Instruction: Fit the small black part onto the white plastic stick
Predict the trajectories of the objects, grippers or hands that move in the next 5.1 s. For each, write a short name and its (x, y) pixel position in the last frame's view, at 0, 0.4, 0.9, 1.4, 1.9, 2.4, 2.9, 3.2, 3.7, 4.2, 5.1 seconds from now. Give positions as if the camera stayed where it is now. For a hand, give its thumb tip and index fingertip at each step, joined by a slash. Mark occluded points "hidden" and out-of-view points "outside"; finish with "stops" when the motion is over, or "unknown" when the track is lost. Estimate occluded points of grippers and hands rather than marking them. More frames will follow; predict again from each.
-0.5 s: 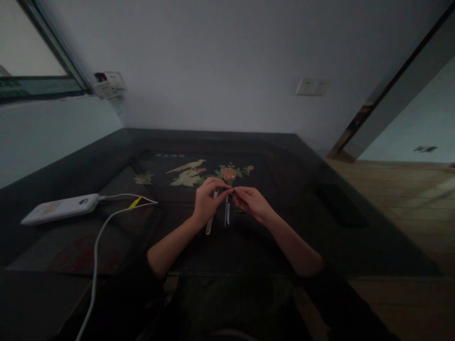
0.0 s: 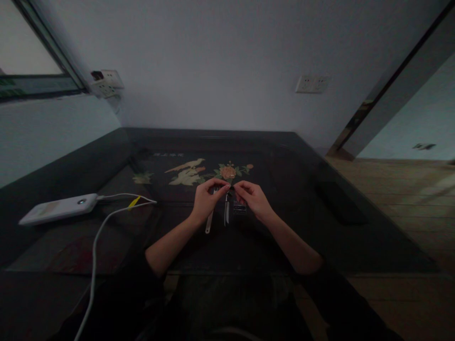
small black part: (232, 188) (233, 186) (235, 188) (225, 181) (218, 173) (218, 174) (222, 177) stops
white plastic stick: (210, 217) (210, 217) (210, 217) (210, 217) (212, 212) (244, 186) (242, 185) (238, 189) (241, 187) stops
left hand: (229, 186)/(228, 186) (227, 182)/(234, 183) (232, 192)/(237, 184) (228, 188)/(229, 177) (223, 182)/(220, 168) (215, 176)/(222, 172) (221, 180)/(225, 176) (224, 184)/(226, 176) stops
right hand: (234, 186)/(234, 192) (238, 183)/(238, 190) (239, 183)/(238, 191) (235, 182)/(233, 194) (210, 206)/(210, 208) (242, 186)/(241, 175) (242, 189)/(235, 192) stops

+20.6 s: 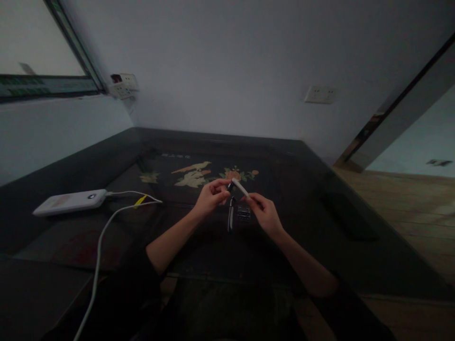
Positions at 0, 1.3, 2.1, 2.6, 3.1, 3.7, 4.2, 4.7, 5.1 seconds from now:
white plastic stick: (247, 195) (246, 196) (244, 200) (245, 196) (248, 194) (246, 196) (250, 194) (252, 201) (249, 207)
left hand: (231, 193)/(232, 183) (232, 194)/(234, 183) (232, 191)/(234, 180) (232, 192)/(234, 181) (233, 194)/(235, 182) (231, 193)/(234, 181) (231, 190)/(234, 180) (242, 202)/(244, 190) (246, 209)/(248, 197)
right hand: (247, 199)/(241, 201) (246, 200)/(241, 203) (243, 204)/(239, 207) (245, 202)/(241, 205) (247, 199)/(243, 201) (246, 200)/(242, 203) (247, 199)/(245, 200) (248, 205)/(243, 198) (247, 208)/(240, 203)

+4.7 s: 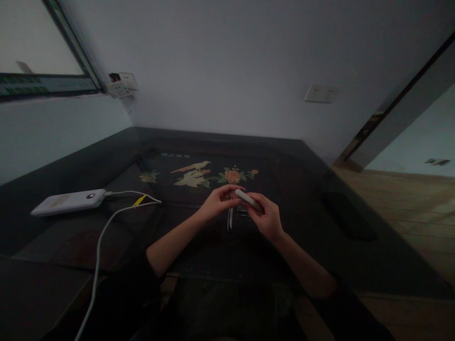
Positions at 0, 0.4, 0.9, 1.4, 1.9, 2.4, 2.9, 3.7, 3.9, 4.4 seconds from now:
small black part: hidden hidden hidden hidden (241, 199) (244, 198) (241, 201) (229, 183) stops
white plastic stick: (251, 201) (248, 207) (247, 209) (254, 208) (259, 202) (258, 198) (254, 200) (247, 196) (252, 192) (244, 194)
left hand: (242, 202)/(243, 190) (245, 209)/(247, 197) (244, 210)/(246, 199) (243, 204)/(245, 198) (240, 196)/(237, 200) (239, 196)/(240, 199) (239, 200)/(247, 200) (228, 185)/(233, 181) stops

